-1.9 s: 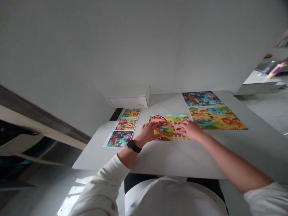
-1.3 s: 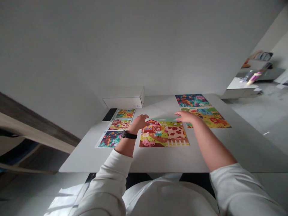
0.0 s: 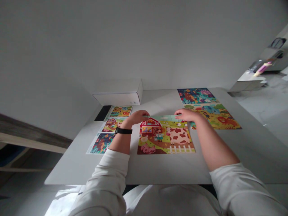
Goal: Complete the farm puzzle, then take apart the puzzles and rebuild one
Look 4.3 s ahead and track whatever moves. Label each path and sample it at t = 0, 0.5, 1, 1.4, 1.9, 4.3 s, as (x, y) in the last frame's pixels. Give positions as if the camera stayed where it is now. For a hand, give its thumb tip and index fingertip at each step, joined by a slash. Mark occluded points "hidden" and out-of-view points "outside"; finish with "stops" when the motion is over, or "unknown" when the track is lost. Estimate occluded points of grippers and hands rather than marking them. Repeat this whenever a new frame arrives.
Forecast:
farm jigsaw puzzle: (166, 135) (166, 135) (163, 131) stops
left hand: (148, 118)/(148, 118) (147, 119)/(147, 118) (145, 115)/(146, 114) (146, 114)/(146, 114) (142, 113)/(142, 113) (165, 111)/(164, 115)
right hand: (175, 118)/(175, 119) (175, 116)/(175, 116) (174, 113)/(174, 113) (173, 112)/(173, 112) (172, 113)/(172, 113) (167, 117)/(169, 116)

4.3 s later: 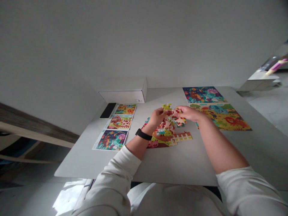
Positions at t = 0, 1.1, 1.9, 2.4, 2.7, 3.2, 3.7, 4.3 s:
left hand: (170, 110)/(168, 114) (171, 115)/(165, 113) (163, 119)/(162, 117) (156, 138)/(156, 131) (156, 147)/(157, 136) (150, 139)/(151, 138) (149, 132)/(151, 129) (150, 140)/(152, 131)
right hand: (173, 116)/(174, 114) (169, 113)/(170, 113) (175, 114)/(177, 114) (171, 140)/(168, 134) (169, 143)/(165, 138) (165, 138)/(164, 137) (166, 136)/(163, 137) (171, 122)/(167, 118)

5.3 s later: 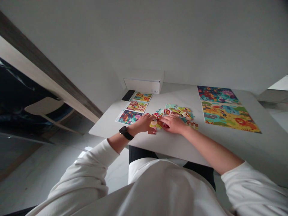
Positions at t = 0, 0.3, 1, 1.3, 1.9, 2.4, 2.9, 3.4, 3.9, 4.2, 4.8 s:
left hand: (154, 130)/(156, 120) (153, 123)/(156, 117) (161, 120)/(163, 118) (161, 109)/(162, 109) (158, 109)/(157, 109) (155, 121)/(155, 118) (156, 128)/(157, 124) (169, 124)/(168, 120) (171, 125)/(170, 118) (169, 125)/(166, 118) (183, 132)/(186, 125)
right hand: (163, 127)/(159, 121) (161, 129)/(158, 119) (165, 119)/(163, 117) (168, 119)/(166, 112) (165, 116)/(163, 115) (173, 116)/(169, 114) (178, 127)/(174, 125) (183, 117)/(180, 118) (187, 116)/(184, 115) (191, 124)/(192, 120) (195, 121)/(196, 119)

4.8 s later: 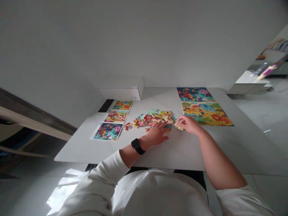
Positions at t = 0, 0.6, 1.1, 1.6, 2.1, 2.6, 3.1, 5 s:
farm jigsaw puzzle: (154, 121) (157, 122) (159, 122) (161, 122) (158, 123) (157, 124) (155, 125) (160, 123)
left hand: (168, 138)/(170, 130) (149, 125)/(148, 120) (152, 125)/(152, 117) (156, 123)/(156, 118) (154, 118)/(153, 114) (153, 117)/(156, 114) (141, 132)/(142, 120) (142, 115)/(143, 114)
right hand: (177, 124)/(178, 122) (171, 121)/(169, 117) (174, 123)/(175, 121) (172, 123)/(171, 118) (164, 119)/(163, 117) (165, 118)/(164, 115) (153, 121)/(151, 113) (184, 117)/(182, 118)

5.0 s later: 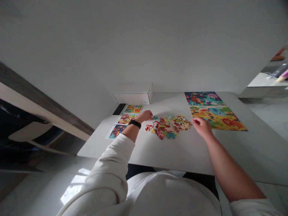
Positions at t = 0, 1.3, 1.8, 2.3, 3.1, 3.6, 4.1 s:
farm jigsaw puzzle: (168, 126) (169, 126) (169, 126) (166, 126) (170, 126) (169, 122) (167, 109)
left hand: (151, 118)/(152, 117) (159, 131)/(160, 121) (159, 131)/(160, 123) (149, 127)/(150, 121) (164, 128)/(164, 120) (168, 131)/(168, 120) (165, 117)/(166, 107)
right hand: (192, 121)/(190, 121) (181, 126)/(179, 121) (176, 122)/(176, 116) (173, 125)/(172, 118) (181, 131)/(179, 122) (172, 130)/(170, 120) (169, 116)/(168, 107)

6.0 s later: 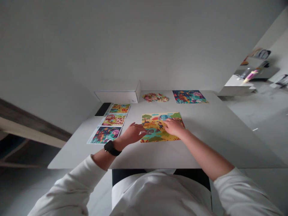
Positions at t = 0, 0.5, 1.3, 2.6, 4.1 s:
yellow safari animal jigsaw puzzle: (162, 127) (159, 131) stops
left hand: (146, 133)/(148, 133) (144, 118)/(143, 114) (147, 116)/(145, 116) (142, 102)/(143, 102) (137, 123)/(138, 119)
right hand: (165, 127)/(162, 124) (171, 115)/(170, 114) (169, 116)/(168, 115) (174, 110)/(176, 104) (171, 118)/(170, 117)

